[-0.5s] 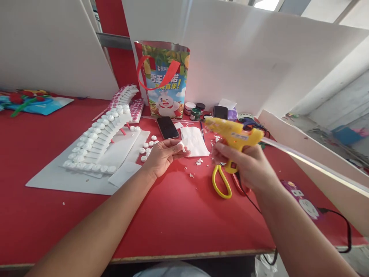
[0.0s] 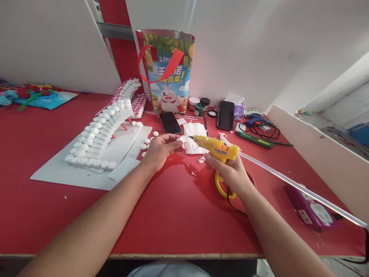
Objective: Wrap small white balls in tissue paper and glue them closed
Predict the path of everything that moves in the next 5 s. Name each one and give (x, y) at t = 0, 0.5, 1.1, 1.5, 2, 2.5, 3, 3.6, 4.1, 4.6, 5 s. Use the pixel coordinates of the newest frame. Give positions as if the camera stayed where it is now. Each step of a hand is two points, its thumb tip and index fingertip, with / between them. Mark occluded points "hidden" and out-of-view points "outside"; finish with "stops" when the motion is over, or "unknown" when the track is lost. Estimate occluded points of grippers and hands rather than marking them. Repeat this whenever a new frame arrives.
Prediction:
small white ball wrapped in tissue: (183, 141) (184, 144) (184, 144) (184, 143) (184, 143) (182, 142) (187, 146) (187, 144) (188, 144) (192, 146) (192, 147)
yellow hot glue gun: (219, 149) (212, 152) (212, 152) (211, 152) (213, 152) (224, 146) (258, 149) (258, 153) stops
left hand: (186, 140)/(180, 139) (188, 143)/(182, 141) (187, 143)/(183, 141) (186, 142)/(181, 140) (186, 142)/(181, 141) (185, 141)/(179, 139) (190, 146)/(185, 143) (187, 144)/(184, 142) (189, 143)/(189, 144) (193, 144)/(189, 149) (195, 146)/(191, 147)
right hand: (204, 154)/(209, 163) (199, 157)/(204, 163) (199, 157)/(205, 166) (199, 159)/(203, 166) (200, 158)/(205, 165) (210, 150)/(213, 158) (246, 149)/(253, 159) (250, 182)/(249, 173) (198, 152)/(186, 140) (200, 153)/(188, 142) (199, 154)/(187, 143)

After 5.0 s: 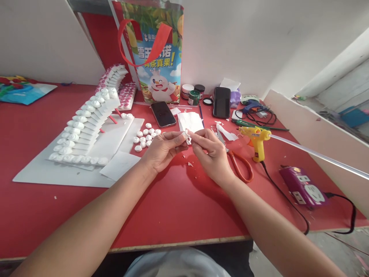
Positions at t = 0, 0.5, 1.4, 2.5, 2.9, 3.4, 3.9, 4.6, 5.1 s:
yellow hot glue gun: (257, 138) (257, 138) (257, 138) (257, 138) (257, 138) (257, 138) (257, 138) (257, 138) (273, 140)
left hand: (190, 135)/(186, 137) (192, 137)/(186, 141) (191, 139)/(184, 146) (193, 143)/(183, 140) (191, 141)/(182, 141) (192, 141)/(191, 133) (194, 141)/(195, 136) (190, 137)/(187, 131) (192, 139)/(187, 133)
right hand: (196, 144)/(182, 133) (197, 146)/(183, 137) (195, 147)/(182, 142) (194, 150)/(182, 135) (195, 150)/(177, 138) (198, 138)/(196, 130) (192, 140)/(194, 142) (250, 159)/(264, 169) (259, 147)/(260, 148)

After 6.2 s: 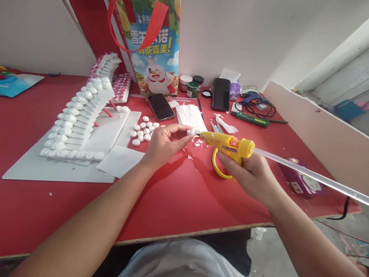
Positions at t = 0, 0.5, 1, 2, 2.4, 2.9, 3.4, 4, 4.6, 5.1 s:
small white ball wrapped in tissue: (191, 133) (191, 134) (191, 134) (192, 134) (195, 130) (191, 131) (192, 137) (190, 139) (193, 142) (194, 144)
yellow hot glue gun: (229, 146) (231, 146) (229, 148) (259, 137) stops
left hand: (196, 136)/(193, 131) (196, 137)/(193, 131) (196, 137)/(193, 131) (197, 136)/(194, 132) (194, 132)/(196, 126) (192, 131)/(195, 127) (196, 139)/(196, 139) (195, 138)/(192, 140) (199, 141)/(195, 146) (199, 146)/(195, 150)
right hand: (218, 154)/(239, 170) (220, 154)/(240, 172) (219, 155)/(240, 173) (252, 152)/(264, 155) (207, 138)/(197, 123) (202, 137)/(189, 126) (200, 146)/(189, 133) (198, 148)/(187, 133) (200, 147)/(189, 140) (199, 151)/(191, 147)

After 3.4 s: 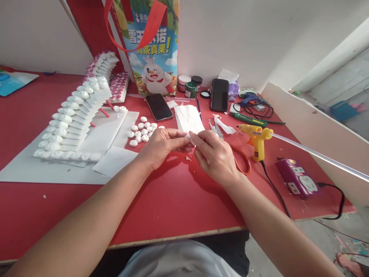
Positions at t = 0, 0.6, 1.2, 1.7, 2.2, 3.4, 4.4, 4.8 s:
small white ball wrapped in tissue: (190, 138) (188, 140) (191, 143) (192, 145) (192, 146) (189, 136) (192, 137) (193, 140)
left hand: (194, 140)/(194, 140) (193, 139)/(189, 141) (197, 143)/(193, 147) (197, 147)/(193, 151) (198, 148)/(192, 152) (194, 140)/(189, 133) (195, 137)/(196, 130) (196, 139)/(195, 135)
right hand: (198, 147)/(187, 134) (196, 149)/(185, 134) (198, 149)/(187, 141) (197, 152)/(189, 148) (199, 153)/(189, 150) (206, 137)/(210, 148) (192, 139)/(197, 141) (196, 142)/(197, 143)

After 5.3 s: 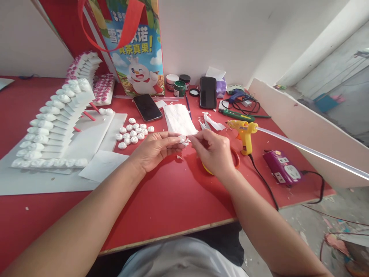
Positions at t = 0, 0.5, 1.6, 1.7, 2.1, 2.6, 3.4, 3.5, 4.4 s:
small white ball wrapped in tissue: (183, 139) (177, 135) (171, 128) stops
yellow hot glue gun: (244, 132) (244, 130) (200, 130) (200, 131) (199, 132) (200, 132) (200, 132) (200, 132) (248, 122)
left hand: (182, 137)/(182, 136) (175, 133)/(176, 133) (172, 124)/(169, 126) (172, 124)/(169, 127) (172, 124)/(168, 125) (171, 124)/(168, 125) (171, 124)/(168, 125) (171, 124)/(169, 125) (172, 125)/(172, 121)
right hand: (192, 137)/(197, 146) (233, 138)/(244, 146) (192, 138)/(204, 155) (192, 138)/(204, 155) (193, 139)/(206, 154) (194, 141)/(207, 155) (194, 141)/(207, 155) (194, 141)/(207, 155) (237, 126)/(240, 132)

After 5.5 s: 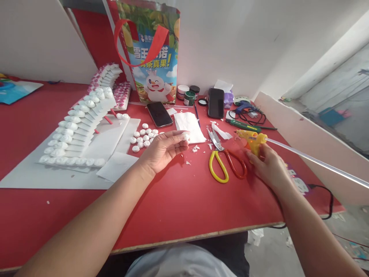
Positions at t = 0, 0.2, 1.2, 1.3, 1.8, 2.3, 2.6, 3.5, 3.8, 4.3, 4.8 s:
small white ball wrapped in tissue: (187, 137) (186, 137) (187, 139) (187, 139) (186, 139) (186, 140) (187, 140) (188, 145) (189, 145) (189, 146) (183, 145)
left hand: (185, 136)/(186, 133) (186, 135)/(186, 133) (188, 138)/(186, 137) (188, 139)/(185, 137) (187, 138)/(185, 136) (188, 139)/(188, 136) (188, 139)/(187, 136) (191, 144)/(190, 140) (192, 144)/(188, 143) (191, 145)/(187, 144) (184, 143)/(184, 141)

